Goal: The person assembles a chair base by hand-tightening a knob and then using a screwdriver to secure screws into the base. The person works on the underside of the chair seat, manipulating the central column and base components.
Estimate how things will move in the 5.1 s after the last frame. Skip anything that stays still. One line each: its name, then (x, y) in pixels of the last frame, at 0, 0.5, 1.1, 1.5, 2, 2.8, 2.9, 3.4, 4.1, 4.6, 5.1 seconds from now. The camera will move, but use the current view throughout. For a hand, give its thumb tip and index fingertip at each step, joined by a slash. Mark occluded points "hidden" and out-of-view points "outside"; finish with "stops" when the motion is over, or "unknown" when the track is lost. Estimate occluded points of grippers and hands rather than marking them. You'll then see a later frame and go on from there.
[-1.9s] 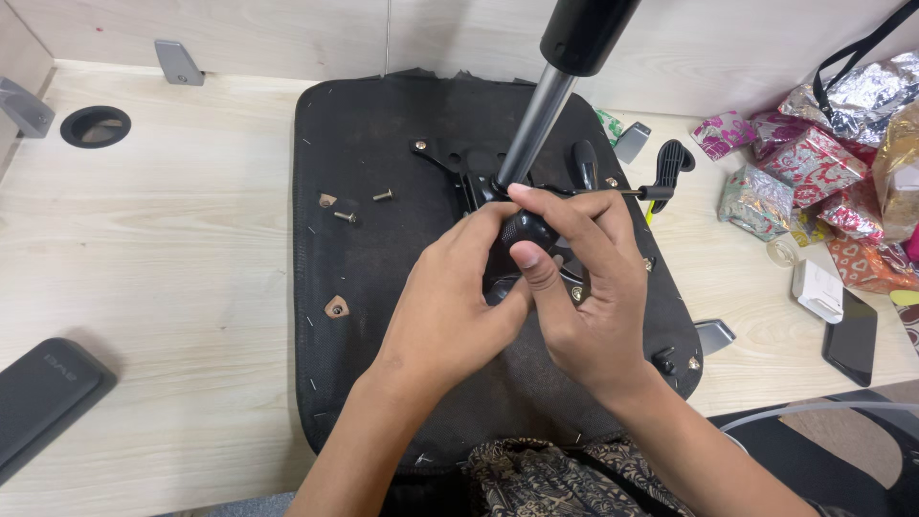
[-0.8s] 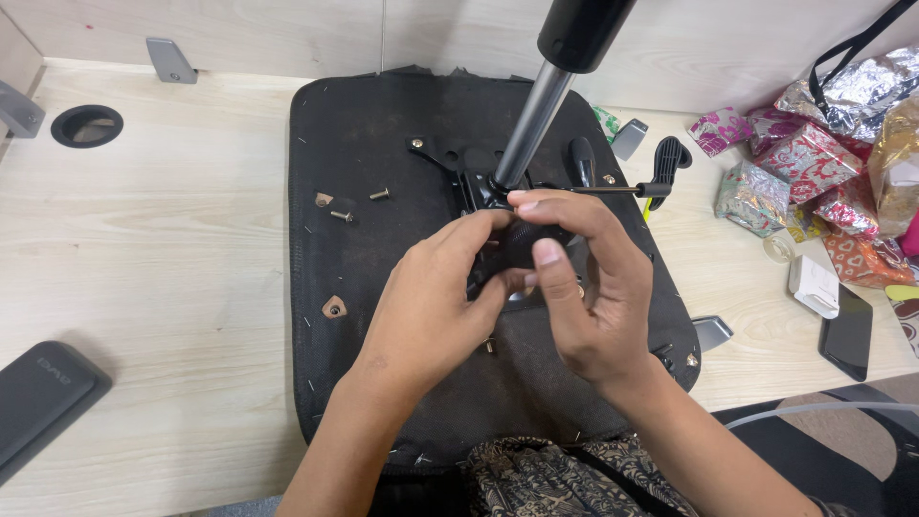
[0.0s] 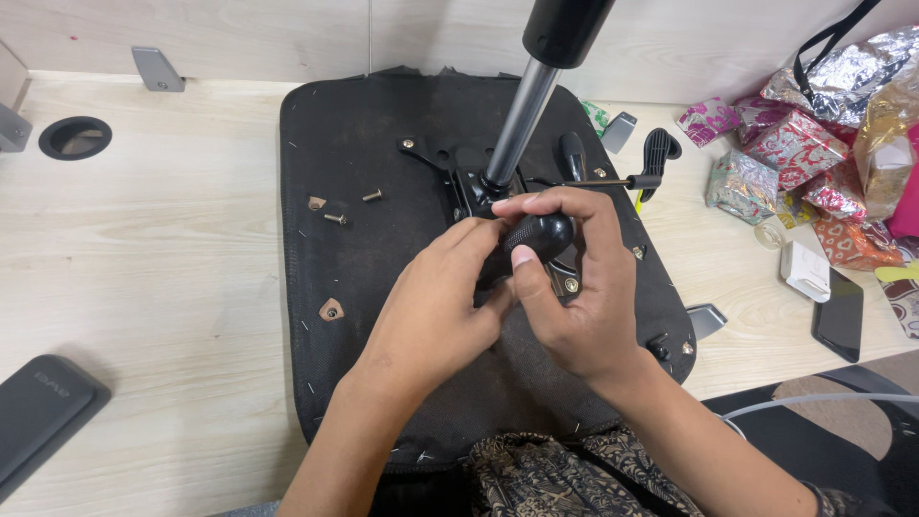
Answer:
large black-handled screwdriver: (520, 247) (513, 235) (498, 232) (494, 234) (495, 239) (504, 240) (502, 238) (500, 259) (500, 240) (501, 269) (502, 248)
left hand: (515, 283)/(515, 226) (520, 255)/(487, 234) (494, 255)/(482, 215) (515, 260)/(467, 237) (486, 272)/(481, 220) (489, 281)/(489, 249) (486, 275)/(484, 240) (502, 300)/(488, 269) (483, 277)/(466, 250) (510, 302)/(485, 279) (510, 277)/(480, 248)
right hand: (522, 250)/(537, 210) (498, 230)/(518, 183) (488, 239)/(481, 184) (472, 238)/(488, 187) (500, 247)/(485, 195) (495, 234)/(495, 214) (492, 231)/(490, 207) (491, 271)/(517, 288) (458, 260)/(494, 208) (543, 218)/(546, 299) (506, 217)/(490, 223)

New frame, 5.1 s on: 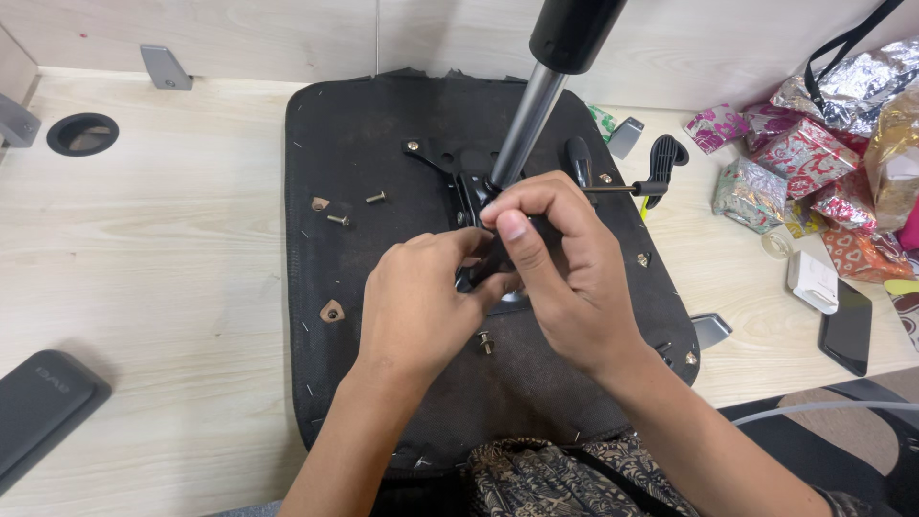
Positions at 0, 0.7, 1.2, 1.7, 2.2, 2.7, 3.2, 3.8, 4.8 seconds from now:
large black-handled screwdriver: (507, 250) (504, 258) (505, 264) (495, 242) (503, 276) (513, 252) (501, 284) (505, 271) (498, 266)
left hand: (514, 280)/(485, 250) (513, 294)/(490, 275) (517, 291)/(494, 259) (502, 273)/(480, 234) (511, 312)/(495, 281) (508, 289)/(492, 248) (504, 322)/(495, 305) (510, 305)/(491, 271) (510, 301)/(485, 255)
right hand: (512, 219)/(496, 225) (540, 188)/(498, 242) (539, 216)/(539, 274) (502, 231)/(469, 247) (550, 234)/(557, 313) (488, 207)/(505, 216) (519, 217)/(520, 306) (555, 196)/(554, 294) (531, 217)/(511, 270)

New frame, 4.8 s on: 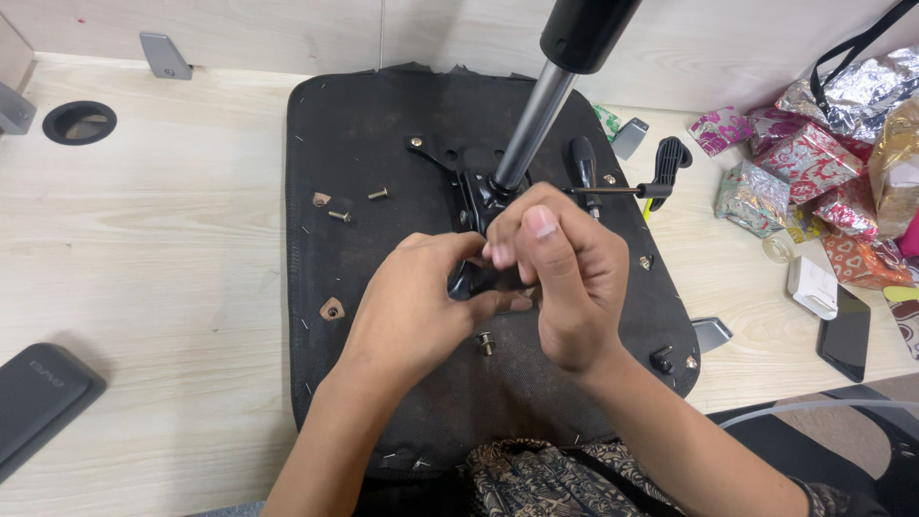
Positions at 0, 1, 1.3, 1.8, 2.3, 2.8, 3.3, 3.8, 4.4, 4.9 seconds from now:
large black-handled screwdriver: (507, 266) (507, 282) (494, 288) (509, 277) (509, 259) (513, 284) (505, 261) (506, 275) (516, 266) (530, 262)
left hand: (517, 301)/(493, 255) (505, 312)/(477, 296) (483, 316)/(478, 300) (506, 308)/(483, 291) (485, 296)/(474, 272) (507, 313)/(495, 274) (515, 292)/(489, 250) (503, 303)/(483, 275) (514, 294)/(512, 262) (530, 292)/(517, 254)
right hand: (544, 217)/(521, 270) (526, 225)/(519, 300) (496, 228)/(500, 307) (551, 197)/(522, 288) (573, 171)/(509, 245) (584, 204)/(553, 318) (562, 205)/(496, 231) (544, 232)/(515, 291) (576, 193)/(575, 286) (588, 178)/(585, 271)

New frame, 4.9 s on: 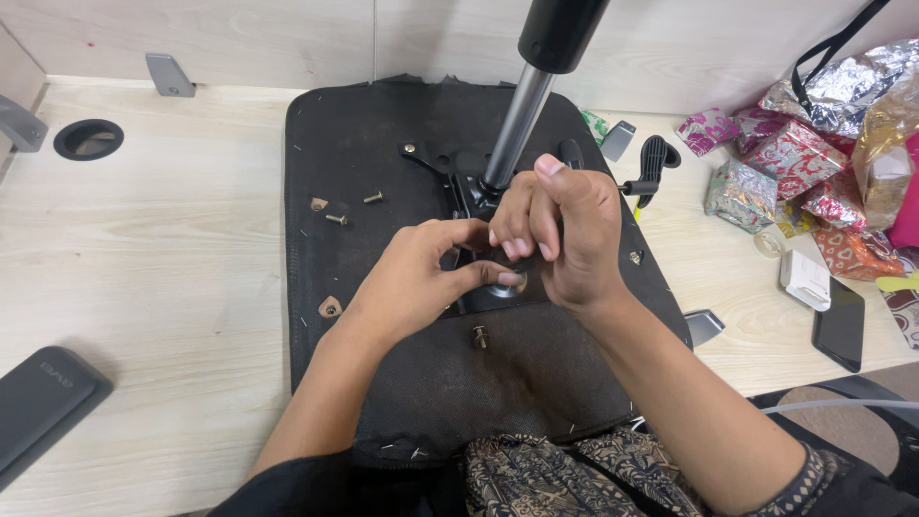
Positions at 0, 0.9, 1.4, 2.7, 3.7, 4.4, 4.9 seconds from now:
left hand: (512, 277)/(500, 244) (527, 270)/(515, 241) (527, 274)/(504, 245) (520, 271)/(497, 243) (514, 290)/(502, 247) (512, 267)/(490, 229) (533, 275)/(515, 244)
right hand: (555, 164)/(559, 252) (580, 138)/(586, 221) (558, 134)/(565, 216) (551, 136)/(553, 221) (537, 170)/(529, 256) (482, 214)/(509, 193) (519, 246)/(510, 202)

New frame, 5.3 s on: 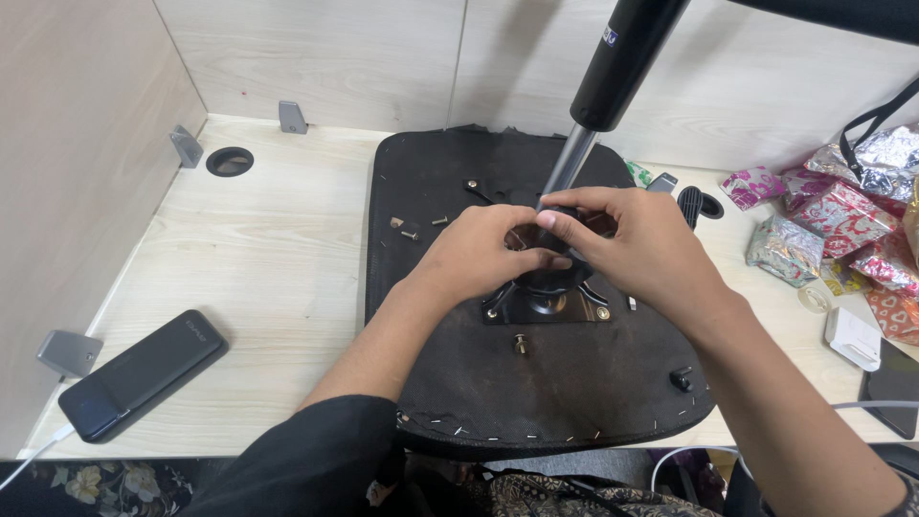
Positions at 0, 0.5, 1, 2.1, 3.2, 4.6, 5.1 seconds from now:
left hand: (558, 260)/(543, 238) (570, 247)/(558, 227) (579, 249)/(545, 224) (570, 245)/(548, 221) (569, 248)/(549, 218) (565, 259)/(546, 227) (566, 260)/(529, 245)
right hand: (546, 219)/(555, 206) (563, 228)/(544, 168) (561, 224)/(565, 206) (573, 226)/(566, 188) (569, 237)/(556, 198) (565, 225)/(549, 206) (540, 235)/(540, 203)

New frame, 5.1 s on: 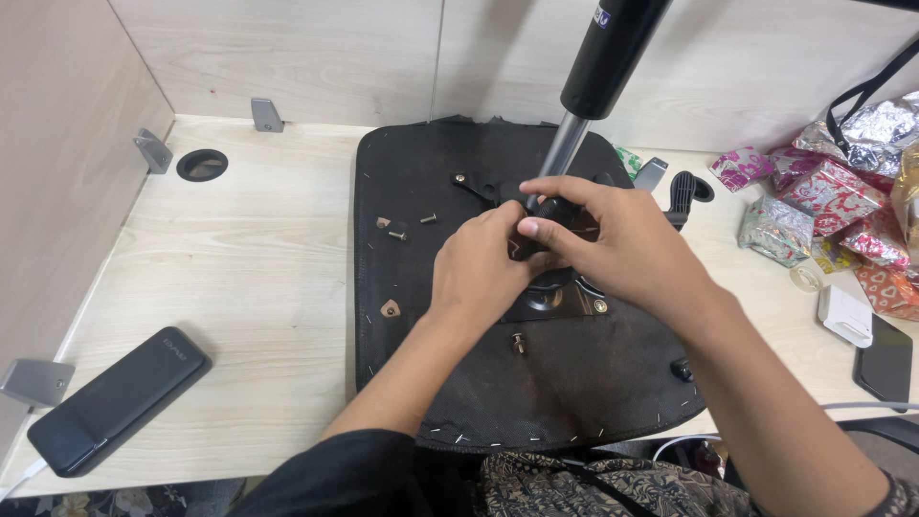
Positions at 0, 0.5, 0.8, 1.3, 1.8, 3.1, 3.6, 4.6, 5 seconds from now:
large black-handled screwdriver: (537, 230) (541, 247) (552, 240) (552, 250) (553, 235) (557, 251) (549, 253) (526, 239) (522, 243)
left hand: (562, 256)/(522, 241) (553, 286)/(545, 263) (558, 273)/(538, 252) (541, 292)/(534, 272) (555, 278)/(526, 250) (492, 334)/(479, 302) (494, 332)/(480, 301) (515, 280)/(501, 266) (513, 285)/(500, 265)
right hand: (535, 233)/(533, 197) (555, 258)/(518, 235) (533, 236)/(535, 182) (549, 262)/(543, 237) (556, 231)/(561, 216) (574, 226)/(587, 221) (556, 231)/(572, 225) (511, 238)/(519, 222) (538, 175)/(519, 210)

